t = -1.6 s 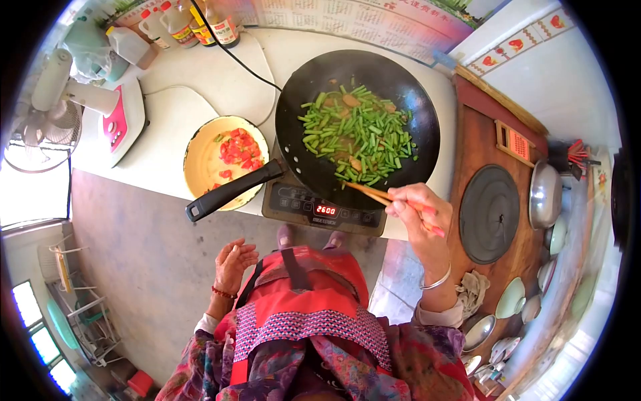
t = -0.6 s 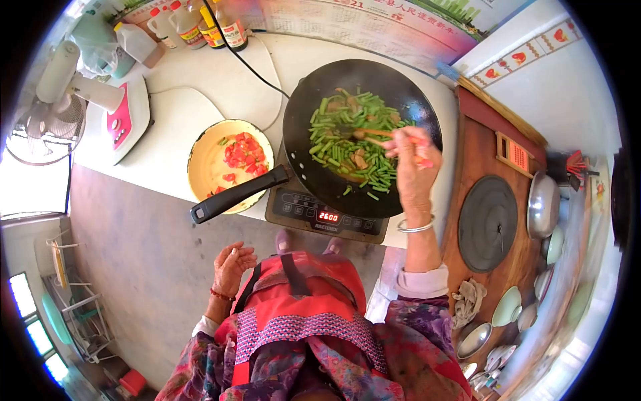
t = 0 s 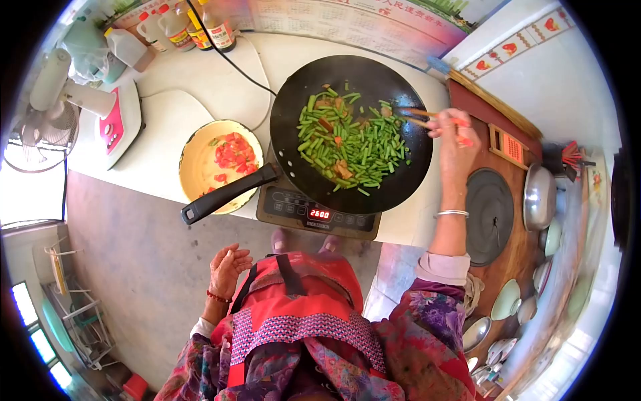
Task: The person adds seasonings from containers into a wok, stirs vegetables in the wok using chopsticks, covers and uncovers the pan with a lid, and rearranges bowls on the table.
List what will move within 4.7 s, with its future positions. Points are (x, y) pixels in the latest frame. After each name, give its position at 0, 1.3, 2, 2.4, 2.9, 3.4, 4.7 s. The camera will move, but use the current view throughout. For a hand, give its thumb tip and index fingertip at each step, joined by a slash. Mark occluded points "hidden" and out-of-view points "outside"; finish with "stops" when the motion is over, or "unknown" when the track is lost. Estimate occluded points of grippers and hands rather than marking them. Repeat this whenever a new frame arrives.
wooden chopsticks with red ends: (433, 121) (332, 124) (364, 89) (383, 85) (404, 114) (433, 139) (417, 183)
right hand: (440, 113)/(436, 113) (347, 114)/(345, 115) (379, 76)/(377, 80) (393, 74)/(392, 78) (416, 100)/(411, 102) (434, 129)/(430, 129) (428, 169)/(423, 173)

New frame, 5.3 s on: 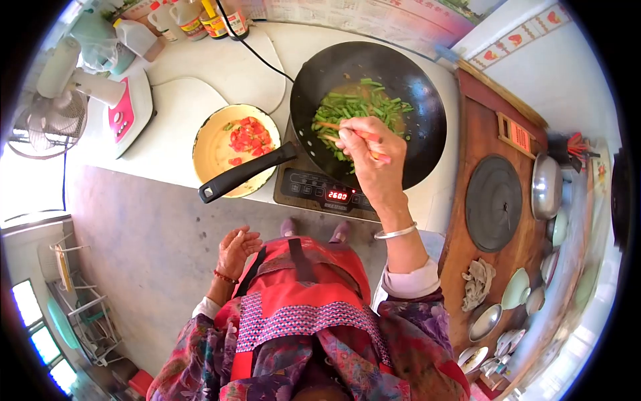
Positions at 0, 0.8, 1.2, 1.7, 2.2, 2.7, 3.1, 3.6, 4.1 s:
wooden chopsticks with red ends: (351, 138) (389, 155) (408, 157) (431, 138) (427, 120) (444, 164) (455, 190) (543, 220) (520, 229)
left hand: (240, 233)/(248, 227) (245, 233)/(252, 227) (250, 233)/(257, 228) (252, 235)/(259, 230) (250, 241)/(258, 236) (255, 237)/(262, 231) (262, 234)/(270, 229) (280, 228)/(286, 225) (286, 230)/(291, 226)
right hand: (354, 129)/(354, 128) (388, 151)/(389, 151) (414, 154)/(413, 154) (438, 123)/(434, 126) (439, 109)/(433, 110) (455, 155)/(450, 154) (480, 188)/(477, 186) (537, 214)/(537, 212) (508, 208)/(511, 206)

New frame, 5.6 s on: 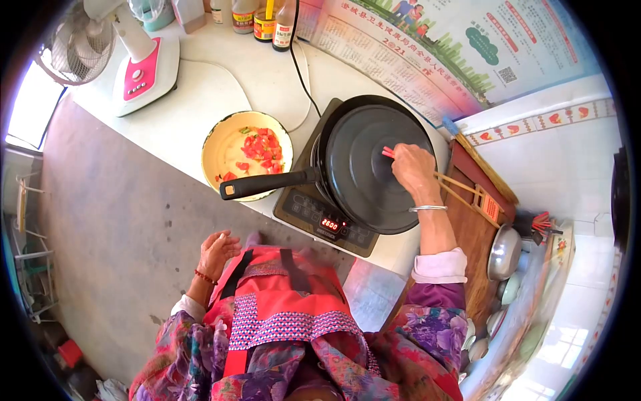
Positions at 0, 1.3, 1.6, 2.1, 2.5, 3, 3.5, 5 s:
wooden chopsticks with red ends: (441, 181) (441, 336) (443, 375) outside outside outside outside outside
left hand: (223, 235)/(229, 232) (242, 244)/(245, 247) (289, 281)/(288, 282) (356, 313)/(355, 313) (395, 356)/(395, 357) (392, 388)/(403, 385) stops
right hand: (400, 157)/(400, 160) (461, 335)/(455, 330) (453, 374)/(451, 369) outside outside outside outside outside

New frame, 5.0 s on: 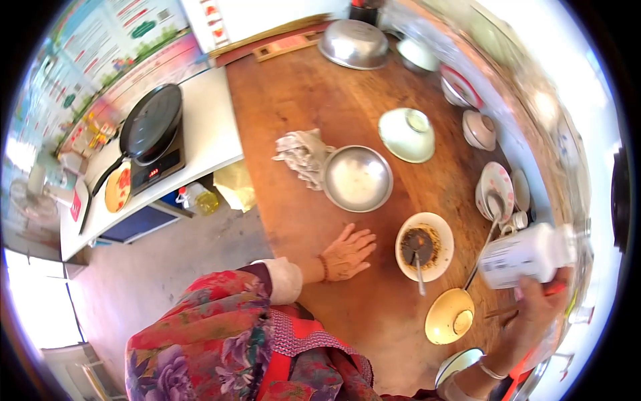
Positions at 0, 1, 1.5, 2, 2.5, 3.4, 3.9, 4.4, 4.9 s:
wooden chopsticks with red ends: (521, 305) (149, 176) (197, 178) (184, 163) (170, 145) (71, 176) (81, 194) (92, 174) (96, 169)
white flip-top seasoning bottle: (523, 256) (188, 198) (199, 217) (203, 218) (190, 220) (124, 224) (128, 224) (132, 215) (134, 213)
left hand: (368, 263)/(374, 244) (167, 213)/(162, 190) (182, 225)/(191, 200) (179, 226)/(192, 202) (166, 225)/(168, 200) (106, 227)/(103, 213) (109, 229)/(103, 213) (114, 220)/(108, 205) (115, 218)/(110, 204)
right hand: (525, 277)/(554, 239) (140, 184)/(149, 159) (179, 182)/(184, 175) (170, 172)/(179, 172) (170, 119)/(174, 130) (62, 157)/(69, 156) (80, 199)/(80, 196) (90, 156)/(93, 159) (92, 143)/(95, 148)

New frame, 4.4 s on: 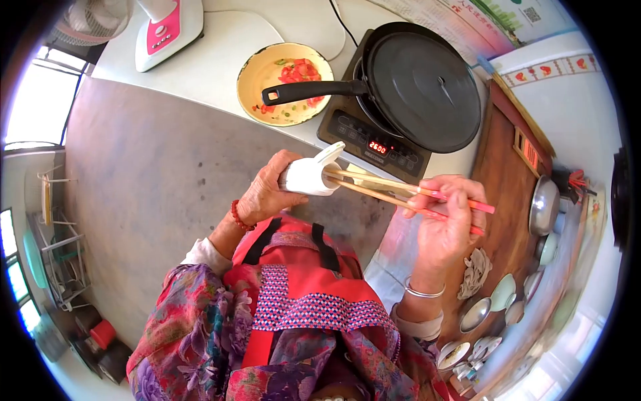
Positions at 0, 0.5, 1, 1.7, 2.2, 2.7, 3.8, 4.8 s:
wooden chopsticks with red ends: (409, 194) (428, 203) (432, 198) (471, 237) (488, 313) (482, 337) (480, 346) (476, 351)
white flip-top seasoning bottle: (309, 176) (316, 175) (321, 173) (362, 185) (473, 242) (505, 248) (523, 252) (523, 263)
left hand: (304, 201)/(304, 163) (310, 200)/(309, 162) (316, 197)/(317, 160) (353, 207)/(353, 169) (459, 251)/(468, 228) (494, 252)/(500, 238) (512, 245)/(528, 246) (524, 256)/(531, 249)
right hand: (459, 190)/(446, 187) (496, 208)/(479, 202) (486, 198)/(474, 192) (532, 264)/(522, 256) (508, 340)/(506, 336) (489, 364)/(491, 358) (481, 375)/(484, 369) (476, 382)/(479, 376)

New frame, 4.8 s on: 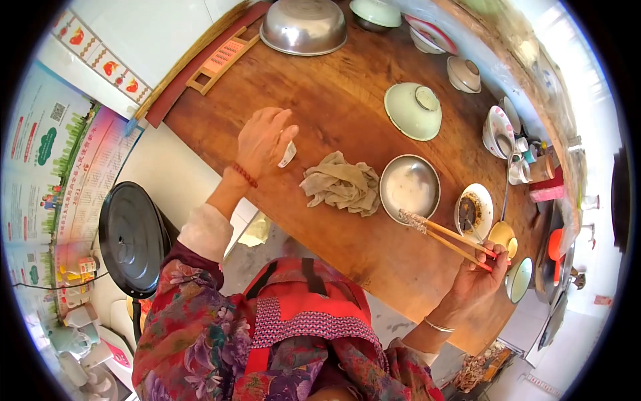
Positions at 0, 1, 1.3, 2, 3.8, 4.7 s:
wooden chopsticks with red ends: (449, 239) (459, 256) (471, 267) (505, 301) hidden (526, 303)
white flip-top seasoning bottle: (286, 152) (289, 153) (283, 154) (307, 144) hidden (586, 180)
left hand: (293, 129)/(287, 110) (282, 129)/(266, 108) (290, 160)/(263, 139) (315, 159)/(295, 133) unknown
right hand: (508, 255)/(498, 250) (511, 277)/(503, 273) (515, 295)/(510, 290) (528, 329)/(526, 325) unknown

